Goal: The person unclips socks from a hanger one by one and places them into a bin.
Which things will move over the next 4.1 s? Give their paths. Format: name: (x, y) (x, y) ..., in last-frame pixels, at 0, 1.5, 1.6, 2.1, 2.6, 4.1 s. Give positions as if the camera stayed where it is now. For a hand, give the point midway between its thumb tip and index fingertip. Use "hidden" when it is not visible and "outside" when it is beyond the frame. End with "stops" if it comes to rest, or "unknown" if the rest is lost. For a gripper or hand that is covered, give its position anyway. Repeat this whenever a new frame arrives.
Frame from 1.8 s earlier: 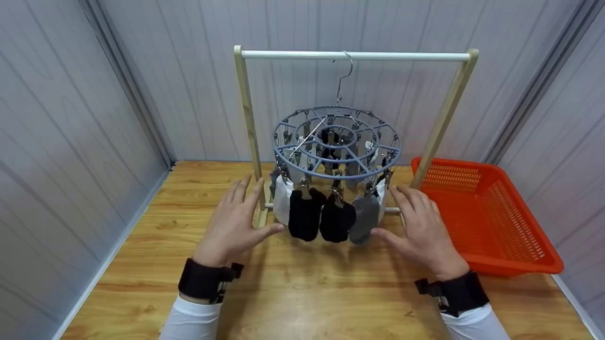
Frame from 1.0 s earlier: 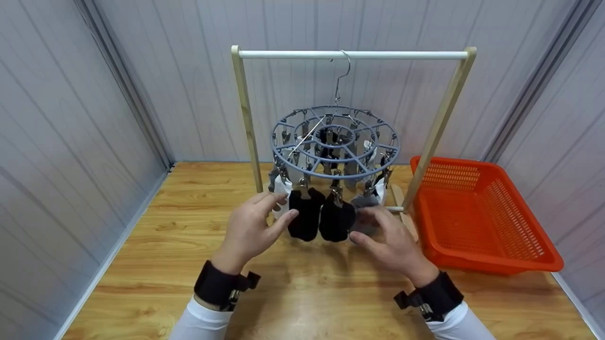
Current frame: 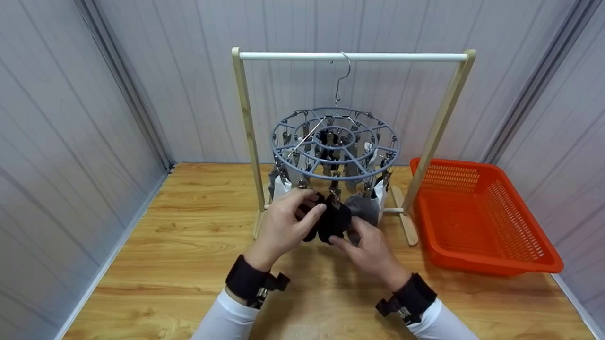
black sock: (335, 220) (332, 229) (331, 230) (334, 231) (337, 232) (383, 228)
left hand: (318, 199) (329, 189) stops
right hand: (331, 229) (336, 224) (335, 224) (338, 226) (343, 226) (384, 218)

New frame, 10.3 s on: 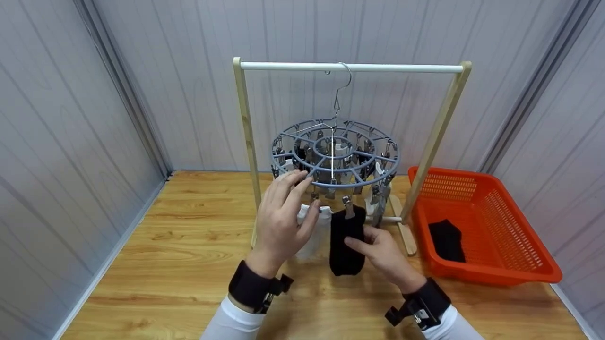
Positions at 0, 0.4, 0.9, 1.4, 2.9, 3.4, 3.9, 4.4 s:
black sock: (347, 241) (346, 243) (344, 243) (343, 243) (346, 241) (350, 242) (359, 240) (375, 237)
left hand: (312, 188) (325, 200) (337, 205) (339, 202) (340, 199) stops
right hand: (342, 236) (341, 238) (338, 240) (337, 239) (341, 231) (345, 230) (355, 230) (380, 232)

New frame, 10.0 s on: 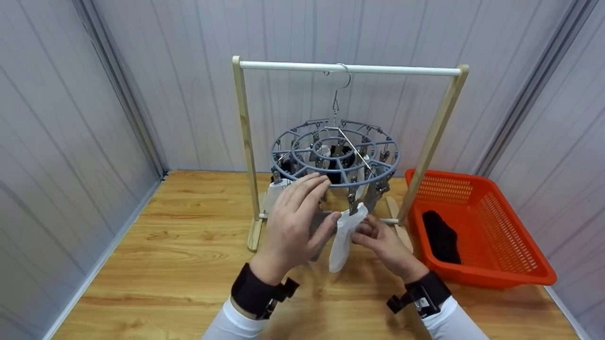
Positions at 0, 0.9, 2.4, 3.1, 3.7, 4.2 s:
white sock: (344, 237) (346, 249) (346, 250) (357, 250) (372, 244) (388, 234)
left hand: (331, 196) (337, 198) (334, 201) (332, 200) (335, 200) (320, 189)
right hand: (348, 222) (342, 236) (343, 239) (352, 241) (366, 231) (383, 219)

